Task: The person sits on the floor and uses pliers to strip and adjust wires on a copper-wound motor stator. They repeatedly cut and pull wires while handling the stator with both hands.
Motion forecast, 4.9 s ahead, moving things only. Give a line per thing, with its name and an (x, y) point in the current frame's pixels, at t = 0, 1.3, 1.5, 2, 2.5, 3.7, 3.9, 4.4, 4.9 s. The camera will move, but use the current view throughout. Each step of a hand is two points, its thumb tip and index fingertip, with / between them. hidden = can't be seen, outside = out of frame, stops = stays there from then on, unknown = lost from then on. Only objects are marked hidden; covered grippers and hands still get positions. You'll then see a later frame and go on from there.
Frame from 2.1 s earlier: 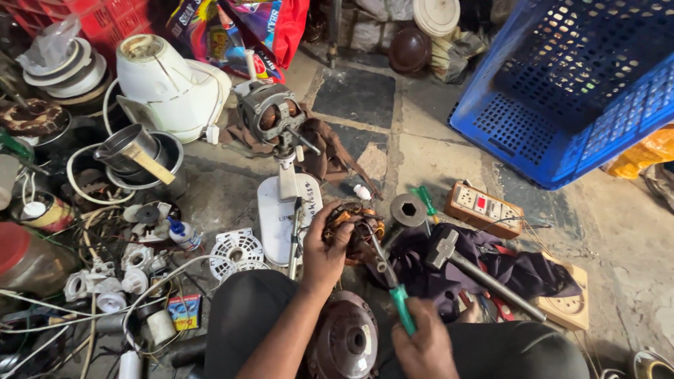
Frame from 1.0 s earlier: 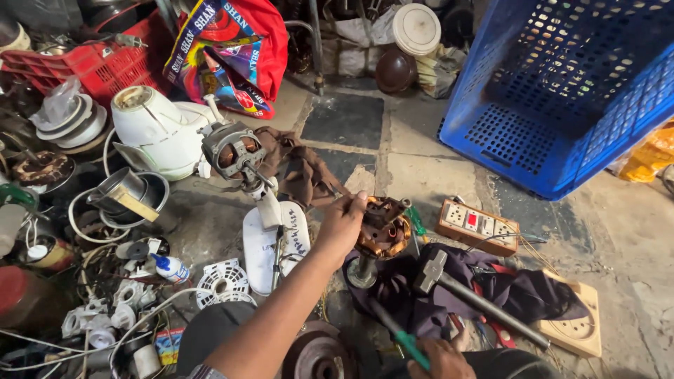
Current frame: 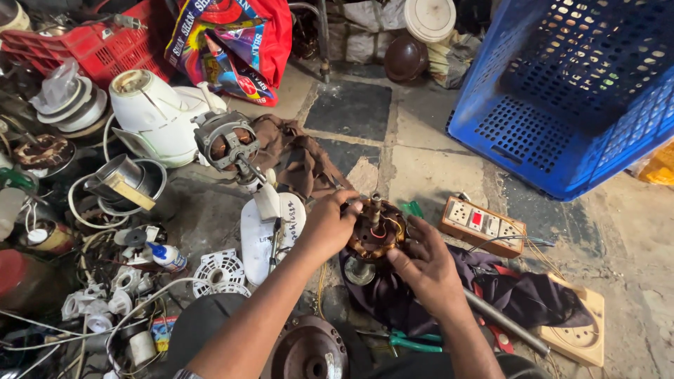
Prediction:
green-handled needle-nose pliers: (398, 338) (398, 338) (398, 338) (398, 338) (398, 338) (394, 337) (398, 332) (523, 311) (397, 340)
left hand: (360, 206)/(358, 201) (369, 212)/(368, 202) (369, 211)/(369, 202) (369, 210)/(367, 203) (358, 237)/(359, 215) (360, 271)/(339, 250) (365, 259)/(356, 237) (374, 237)/(366, 234) (366, 242)/(366, 238)
right hand: (393, 250)/(412, 217) (419, 200)/(424, 190) (426, 193)/(429, 185) (418, 234)/(412, 223) (428, 208)/(415, 205) (403, 348)/(406, 329) (409, 340)/(408, 319) (522, 335)/(511, 301) outside/(395, 365)

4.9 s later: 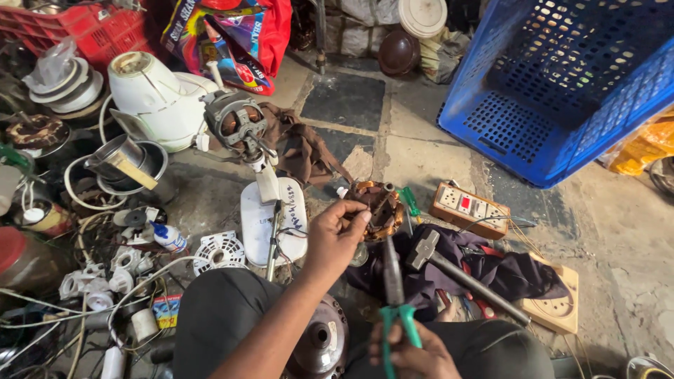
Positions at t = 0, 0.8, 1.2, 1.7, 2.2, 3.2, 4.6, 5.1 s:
green-handled needle-nose pliers: (396, 306) (369, 290) (368, 289) (437, 298) (436, 268) (431, 279) (424, 278) (425, 306)
left hand: (368, 216)/(368, 213) (370, 213)/(369, 208) (364, 212)/(362, 209) (376, 225)/(364, 201) (378, 231)/(371, 225) (376, 230)/(368, 216) (375, 236)/(365, 209) (388, 230)/(382, 221)
right hand: (400, 357)/(393, 333) (363, 334)/(368, 317) (362, 334)/(363, 313) (436, 344)/(426, 313) (444, 298)/(445, 271) (438, 309)/(435, 295) (437, 311)/(434, 286) (412, 323)/(423, 305)

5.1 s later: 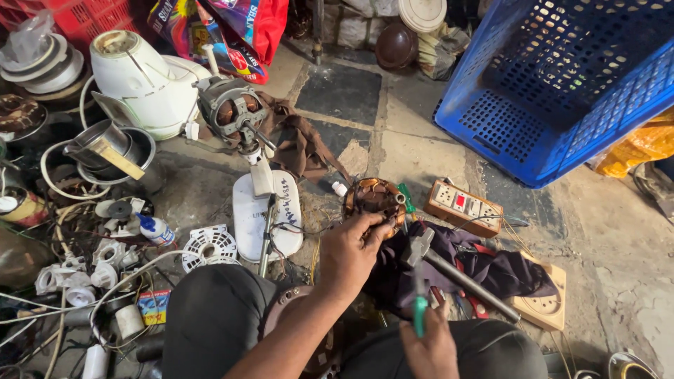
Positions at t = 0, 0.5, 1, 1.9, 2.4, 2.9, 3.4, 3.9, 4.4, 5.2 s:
green-handled needle-nose pliers: (420, 303) (359, 306) (359, 306) (359, 306) (362, 303) (361, 312) (413, 331) (363, 303) (351, 286) (359, 285)
left hand: (388, 228)/(382, 218) (386, 228)/(385, 217) (387, 230)/(387, 218) (385, 223)/(383, 214) (371, 213)/(371, 208) (364, 210)/(368, 208) (377, 216)/(374, 210) (373, 217)/(370, 214) (363, 212)/(359, 211) (362, 215)/(362, 212)
right hand: (405, 319)/(417, 302) (406, 222)/(410, 211) (400, 230)/(405, 227) (418, 261)/(411, 262) (360, 316)/(375, 313) (365, 321)/(381, 318) outside/(417, 366) (355, 360)/(347, 326) (335, 331)/(336, 308) (345, 328)/(349, 308)

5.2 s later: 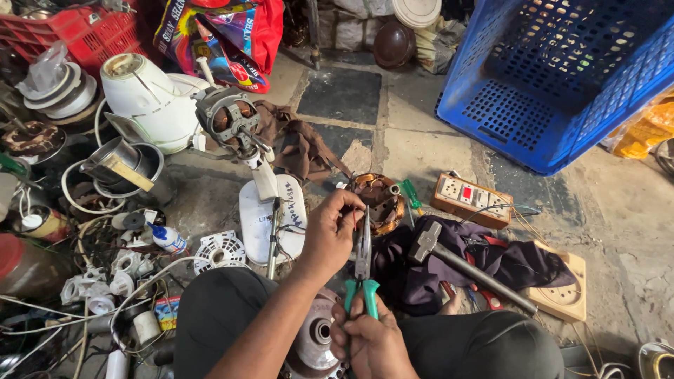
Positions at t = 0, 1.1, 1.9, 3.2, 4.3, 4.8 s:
green-handled needle-nose pliers: (362, 280) (365, 280) (362, 278) (365, 282) (371, 275) (365, 345)
left hand: (362, 211)/(362, 208) (360, 213)/(358, 209) (355, 215)/(354, 209) (346, 230)/(356, 216) (344, 224)/(348, 216) (348, 224)/(349, 214)
right hand: (352, 324)/(355, 304) (359, 328)/(355, 304) (355, 322)/(353, 303) (361, 331)/(359, 311) (364, 318)/(363, 301) (385, 312)/(387, 291)

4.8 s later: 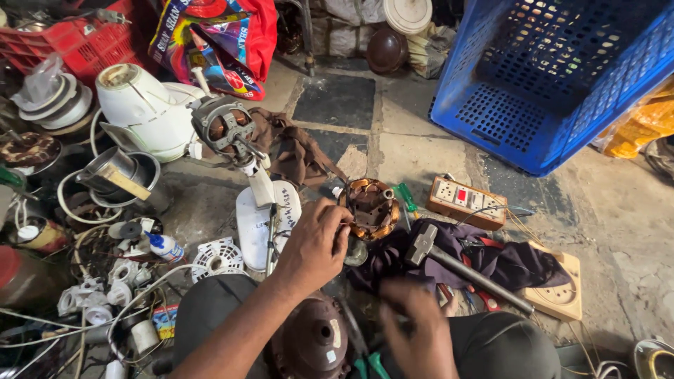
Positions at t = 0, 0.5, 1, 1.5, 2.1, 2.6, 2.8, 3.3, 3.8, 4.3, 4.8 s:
left hand: (344, 228)/(345, 219) (343, 221)/(341, 216) (339, 221)/(340, 215) (339, 220)/(338, 217) (340, 223)/(338, 218) (339, 223)/(338, 216) (341, 221)/(339, 214) (335, 221)/(332, 213) stops
right hand: (383, 315)/(384, 295) (358, 226)/(364, 218) (354, 223)/(355, 213) (352, 223)/(354, 214) (352, 227)/(354, 218) (350, 227)/(356, 217) (351, 227)/(352, 217) (342, 227)/(349, 215) (345, 224)/(348, 212) (348, 222)/(352, 212) (351, 221)/(352, 211)

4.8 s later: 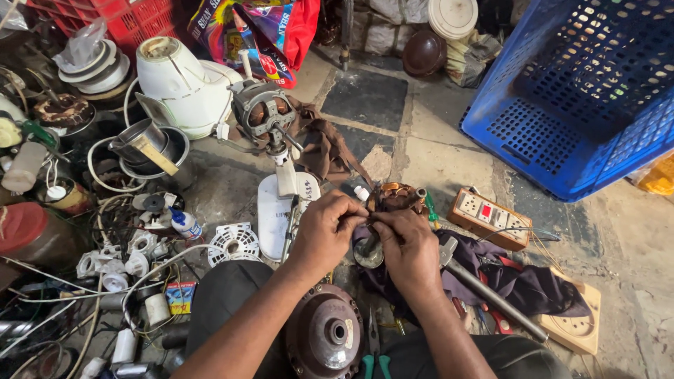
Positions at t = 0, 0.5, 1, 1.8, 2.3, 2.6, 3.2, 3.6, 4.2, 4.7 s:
green-handled needle-nose pliers: (375, 355) (375, 355) (375, 355) (375, 355) (375, 355) (375, 355) (375, 355) (375, 355) (371, 351) (394, 346)
left hand: (362, 217)/(362, 211) (359, 226)/(366, 210) (356, 222)/(362, 205) (359, 233)/(361, 228) (351, 270)/(361, 262) (350, 274)/(362, 267) (380, 261)/(372, 249) (370, 251)/(370, 249) (369, 255)/(371, 251) (371, 246)/(371, 246)
right hand: (379, 225)/(381, 215) (371, 227)/(374, 219) (418, 232)/(418, 217) (392, 241)/(401, 232) (386, 267)/(379, 259) (385, 258)/(379, 255) (384, 273)/(377, 263) (379, 285)/(374, 278) outside/(369, 365) (404, 364)/(401, 360)

